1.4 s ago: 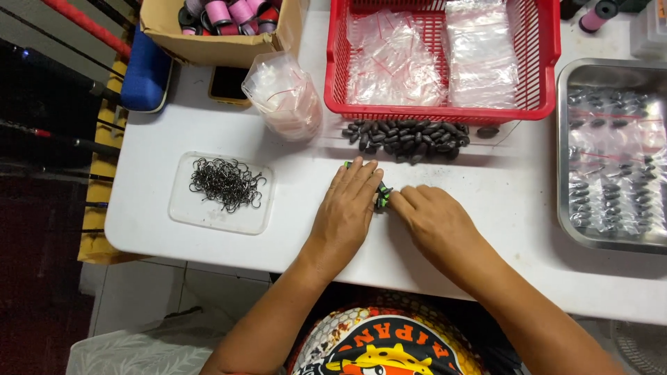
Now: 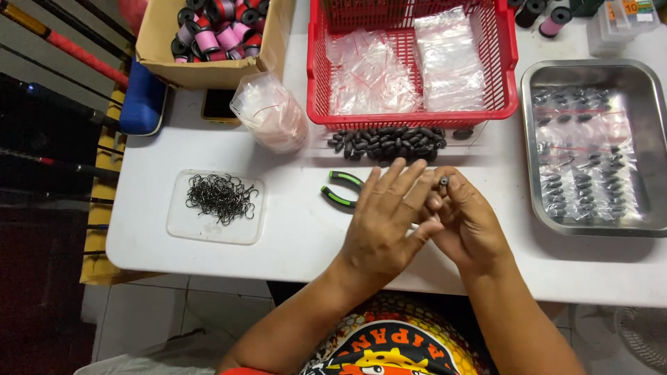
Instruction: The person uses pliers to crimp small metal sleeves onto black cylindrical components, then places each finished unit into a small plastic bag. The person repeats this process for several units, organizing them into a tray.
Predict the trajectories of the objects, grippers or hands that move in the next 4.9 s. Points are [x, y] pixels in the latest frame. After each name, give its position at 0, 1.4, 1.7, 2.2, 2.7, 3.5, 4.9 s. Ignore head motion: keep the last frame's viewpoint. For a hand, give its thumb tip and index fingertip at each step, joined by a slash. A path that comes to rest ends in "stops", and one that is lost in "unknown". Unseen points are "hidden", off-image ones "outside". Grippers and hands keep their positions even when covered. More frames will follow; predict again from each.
green and black needle-nose pliers: [357, 195] [368, 200] [368, 201] [367, 199] [369, 201] stops
small black oval sinker: [444, 181] hidden hidden hidden hidden [420, 194] [403, 212]
left hand: [447, 227]/[433, 174] [362, 196]/[365, 174] [363, 196]/[365, 174] [363, 195]/[365, 174] [362, 196]/[366, 174] [360, 195]/[364, 174] [363, 201]/[362, 175]
right hand: [453, 178]/[434, 181] [387, 211]/[384, 209] [389, 213]/[387, 210] [382, 202]/[378, 201] [390, 210]/[386, 208] [425, 197]/[419, 187] [410, 212]/[398, 199]

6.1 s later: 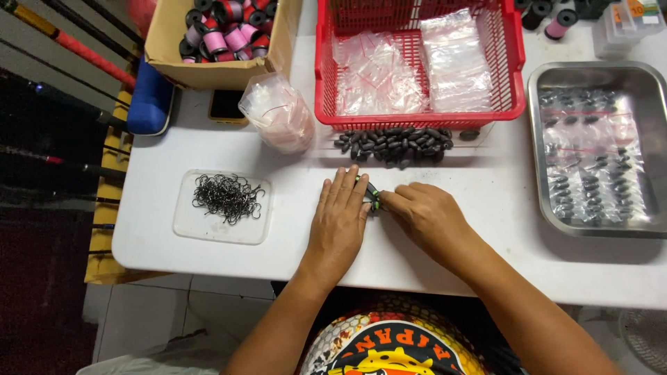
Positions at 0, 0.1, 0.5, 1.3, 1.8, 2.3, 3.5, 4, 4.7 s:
green and black needle-nose pliers: [374, 200] [377, 202] [377, 201] [379, 202] [375, 201] [379, 198] [373, 184] stops
small black oval sinker: hidden hidden hidden hidden hidden [407, 204] [464, 122] stops
left hand: [369, 203]/[366, 176] [369, 204]/[366, 175] [369, 203]/[366, 176] [369, 203]/[366, 176] [369, 203]/[366, 176] [369, 201]/[365, 176] [455, 153]/[462, 114] stops
right hand: [388, 202]/[384, 199] [396, 211]/[390, 207] [394, 203]/[385, 199] [402, 215]/[390, 209] [391, 205]/[381, 200] [410, 203]/[399, 190] [471, 124]/[465, 117] [468, 126]/[459, 119] [468, 130]/[458, 125]

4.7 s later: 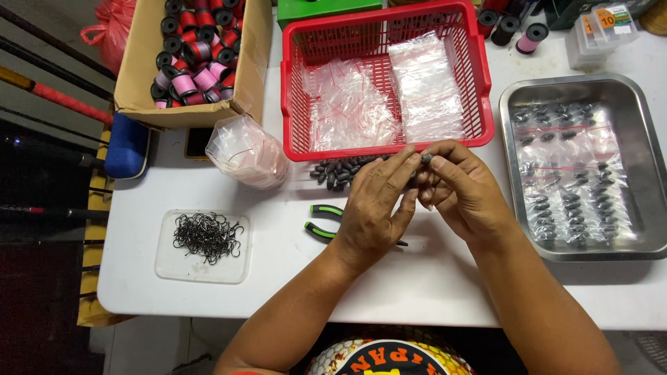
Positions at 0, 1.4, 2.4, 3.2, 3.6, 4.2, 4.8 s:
green and black needle-nose pliers: [340, 226] [355, 231] stops
small black oval sinker: [426, 158] hidden hidden [426, 194] [412, 199] hidden hidden
left hand: [418, 191]/[420, 155] [347, 230]/[351, 209] stops
right hand: [434, 161]/[426, 155] [376, 237]/[373, 239] [376, 239]/[373, 242] [427, 202]/[422, 187] [415, 206]/[409, 192] [386, 235]/[377, 238] [380, 236]/[377, 239]

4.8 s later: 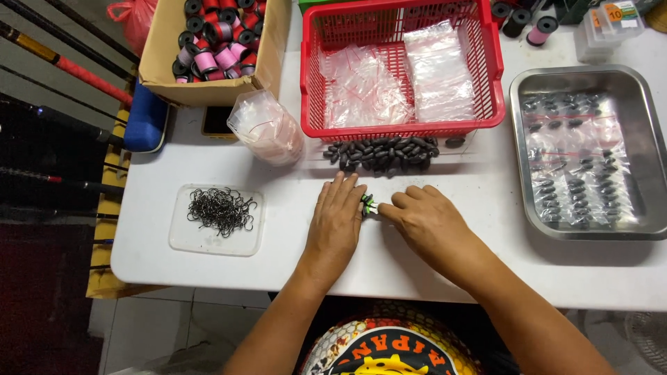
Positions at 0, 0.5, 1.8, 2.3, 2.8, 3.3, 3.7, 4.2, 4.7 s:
small black oval sinker: hidden hidden hidden [436, 175] [411, 172] [404, 174] [407, 181] [407, 176] [374, 81]
small clear zip bag: hidden hidden hidden hidden hidden hidden [338, 62] [359, 37] [396, 46]
left hand: [361, 203]/[365, 187] [362, 203]/[365, 187] [447, 230]/[440, 184] [435, 221]/[431, 184] [410, 166]/[417, 156] [407, 176]/[407, 168] [410, 181]/[409, 174] [410, 180]/[408, 171] [379, 87]/[376, 83]
right hand: [391, 212]/[388, 215] [388, 207]/[380, 210] [428, 196]/[418, 188] [442, 178]/[432, 172] [415, 175]/[409, 173] [358, 69]/[362, 60] [353, 66]/[355, 67] [376, 36]/[374, 35] [426, 43]/[417, 17]

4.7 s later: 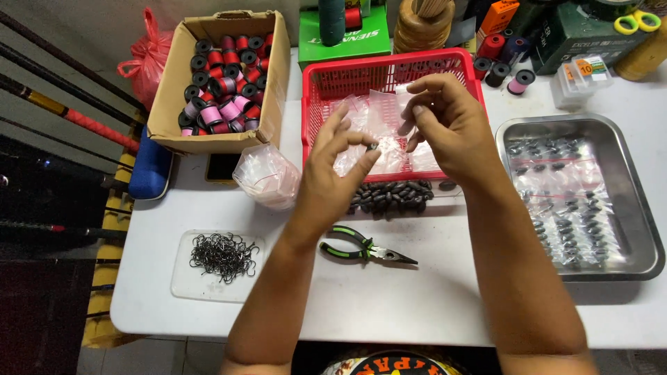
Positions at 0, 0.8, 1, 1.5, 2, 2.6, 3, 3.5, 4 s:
small black oval sinker: [372, 147] [398, 113] [400, 114] [395, 118] [385, 112] [386, 113] [384, 115] [418, 138] [401, 129]
small clear zip bag: [390, 112] [439, 92] [459, 78] [459, 139] [461, 120] [463, 98] [464, 84] [444, 110] [441, 97]
left hand: [377, 153]/[373, 148] [404, 121]/[402, 104] [406, 123]/[405, 108] [404, 119]/[398, 108] [393, 114]/[372, 102] [397, 115]/[376, 102] [395, 123]/[392, 102] [428, 137]/[421, 126] [410, 134]/[407, 114]
right hand: [417, 110]/[408, 89] [477, 81]/[484, 74] [507, 72]/[508, 64] [486, 131]/[483, 113] [406, 178]/[416, 181] [408, 162]/[417, 166] [509, 63]/[500, 86] [491, 74]/[471, 121] [489, 109]/[484, 98]

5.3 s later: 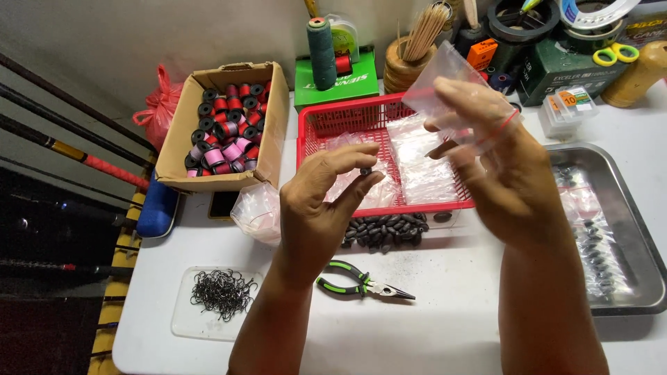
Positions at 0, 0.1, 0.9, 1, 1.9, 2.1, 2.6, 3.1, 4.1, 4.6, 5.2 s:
small black oval sinker: [366, 171] [366, 171] [367, 170] [368, 167] [398, 179] [407, 185] [403, 188] [402, 188] [362, 210] [308, 229] hidden
small clear zip bag: [459, 99] [456, 99] [467, 97] [459, 116] [474, 86] [481, 87] [472, 92] [473, 81] [384, 155] [338, 182] [391, 147]
left hand: [379, 176]/[374, 162] [380, 176]/[375, 162] [380, 178]/[378, 161] [380, 178]/[369, 150] [403, 187]/[399, 170] [413, 191]/[409, 175] [411, 190]/[404, 179] [412, 193]/[400, 181] [335, 293]/[318, 141] [233, 285]/[168, 156] [370, 172]/[376, 122]
right hand: [464, 145]/[443, 94] [435, 154]/[440, 90] [465, 133]/[444, 97] [503, 136]/[433, 130] [450, 136]/[456, 84] [482, 125]/[463, 90] [535, 114]/[449, 98] [507, 115]/[443, 88] [408, 240]/[382, 126] [326, 236]/[319, 183] [411, 202]/[382, 140]

